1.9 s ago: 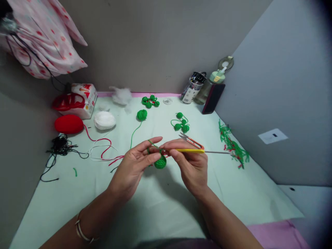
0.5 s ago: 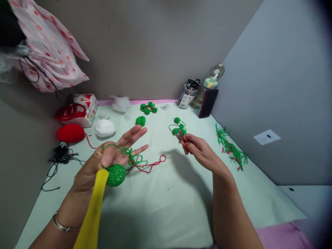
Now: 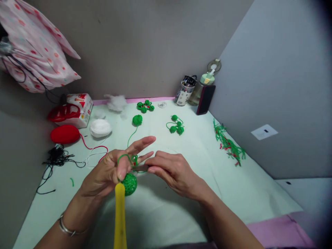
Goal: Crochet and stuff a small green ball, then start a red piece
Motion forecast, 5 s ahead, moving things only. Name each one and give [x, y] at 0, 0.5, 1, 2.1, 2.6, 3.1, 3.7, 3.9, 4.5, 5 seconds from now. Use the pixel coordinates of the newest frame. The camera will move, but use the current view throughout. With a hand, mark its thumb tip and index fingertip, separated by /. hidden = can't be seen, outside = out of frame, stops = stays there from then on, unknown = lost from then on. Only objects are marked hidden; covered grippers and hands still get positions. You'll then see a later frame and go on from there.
yellow crochet hook: [120, 211] [170, 167] [177, 141] [177, 137] [173, 136] [211, 123] [171, 142] [171, 141] [169, 145] [177, 143]
orange thread snips: [144, 168] [160, 199] stops
small green crocheted ball: [129, 184] [149, 167] [144, 164] [152, 154] [151, 157] [193, 111] stops
left hand: [129, 173]/[118, 181] [154, 154]/[151, 155] [156, 156]/[151, 150] [151, 153]/[156, 148] [152, 150]/[155, 155] [148, 148]/[151, 151] [129, 170]/[128, 158] [133, 176]/[130, 164] [120, 166]/[118, 157] [82, 161]/[86, 151]
right hand: [150, 171]/[142, 170] [152, 168]/[144, 147] [168, 141]/[161, 141] [169, 131]/[172, 143] [164, 136]/[166, 148] [206, 122]/[199, 124] [169, 151]/[170, 144] [170, 150]/[171, 142] [170, 151]/[168, 151] [175, 148]/[173, 145]

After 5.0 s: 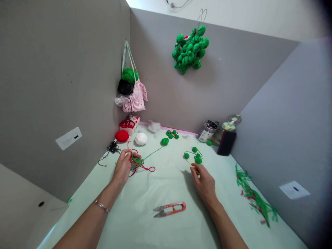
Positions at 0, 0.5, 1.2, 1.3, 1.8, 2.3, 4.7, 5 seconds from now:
yellow crochet hook: [193, 168] [186, 169] stops
green yarn ball: [164, 142] [164, 142] [164, 142] [164, 142] [164, 142] [166, 135] stops
black yarn strand: hidden hidden [149, 168] [145, 161] [143, 153] stops
left hand: [133, 149]/[134, 146] [139, 152]/[141, 152] [126, 148]/[124, 150] [120, 146]/[119, 148] [138, 163]/[135, 157] [154, 175]/[160, 175] [147, 166]/[149, 168] [144, 169]/[144, 161]
right hand: [191, 167]/[190, 166] [193, 168]/[190, 169] [166, 145]/[165, 144] [171, 140]/[172, 137] [165, 141]/[166, 136] [165, 145]/[166, 141] [168, 209]/[157, 211] [171, 182]/[166, 182]

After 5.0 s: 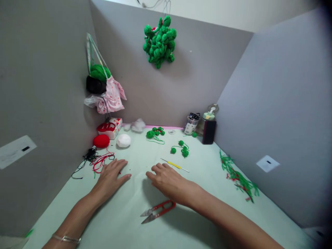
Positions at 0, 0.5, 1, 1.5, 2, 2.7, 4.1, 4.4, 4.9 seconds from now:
red yarn ball: [101, 141] [101, 141] [101, 141] [100, 140] [105, 127] [151, 129] [137, 135] stops
left hand: [128, 172]/[128, 164] [118, 158]/[118, 157] [101, 151]/[98, 147] [108, 155]/[106, 150] [91, 147]/[90, 141] [101, 148]/[105, 145] [131, 175]/[131, 162] [125, 163]/[127, 161] [132, 161]/[133, 153]
right hand: [156, 181]/[152, 181] [170, 180]/[168, 182] [164, 178]/[165, 184] [99, 146]/[103, 140] [100, 125]/[101, 128] [148, 133]/[149, 125] [196, 145]/[196, 145] [186, 154]/[184, 154] [184, 157]/[181, 160]

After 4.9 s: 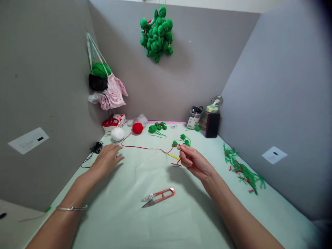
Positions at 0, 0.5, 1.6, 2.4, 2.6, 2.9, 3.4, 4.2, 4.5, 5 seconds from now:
left hand: [133, 152]/[134, 146] [143, 148]/[144, 152] [168, 179]/[169, 173] [135, 149]/[136, 146] [149, 153]/[152, 157] [153, 153]/[156, 159] [163, 163]/[164, 169] [158, 159]/[160, 165] [156, 156]/[158, 163] [165, 164]/[165, 172]
right hand: [180, 147]/[178, 151] [171, 159]/[172, 163] [175, 148]/[177, 152] [174, 149]/[175, 154] [169, 152]/[170, 157] [159, 171]/[160, 175] [172, 152]/[170, 153] [165, 159]/[165, 160] [159, 165]/[157, 164] [167, 158]/[168, 156]

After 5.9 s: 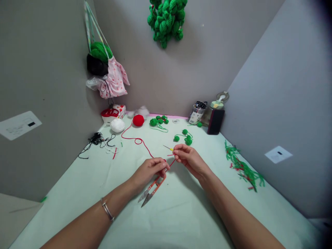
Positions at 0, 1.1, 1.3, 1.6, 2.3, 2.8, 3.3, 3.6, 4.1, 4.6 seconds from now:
yellow crochet hook: [172, 149] hidden hidden hidden hidden [175, 155] [185, 146] [183, 149] [183, 152] [186, 157]
left hand: [169, 162]/[169, 169] [169, 162]/[164, 162] [170, 164]/[166, 164] [170, 164]/[166, 166] [168, 162]/[164, 163] [153, 149]/[150, 149] [164, 157]/[159, 159] stops
right hand: [173, 151]/[175, 150] [164, 156]/[167, 157] [164, 157]/[167, 158] [163, 157]/[165, 157] [167, 152]/[165, 153] [176, 156]/[173, 152] [182, 146]/[179, 147] [179, 150]/[176, 151] [177, 154]/[173, 152] [173, 157]/[168, 156]

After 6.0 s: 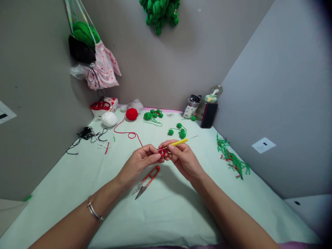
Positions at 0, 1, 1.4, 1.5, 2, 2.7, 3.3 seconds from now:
yellow crochet hook: [179, 142] [189, 140] [200, 143] [199, 147] [194, 153] [190, 155] [188, 158]
left hand: [163, 154]/[159, 158] [153, 149]/[152, 143] [152, 119]/[151, 143] [149, 124]/[152, 159] [166, 157]/[171, 154] [167, 161]/[167, 154] [169, 162]/[156, 137]
right hand: [169, 146]/[164, 146] [179, 144]/[173, 147] [184, 148]/[177, 150] [185, 151]/[178, 153] [179, 153]/[173, 155] [175, 156]/[171, 156] [172, 159]/[167, 160]

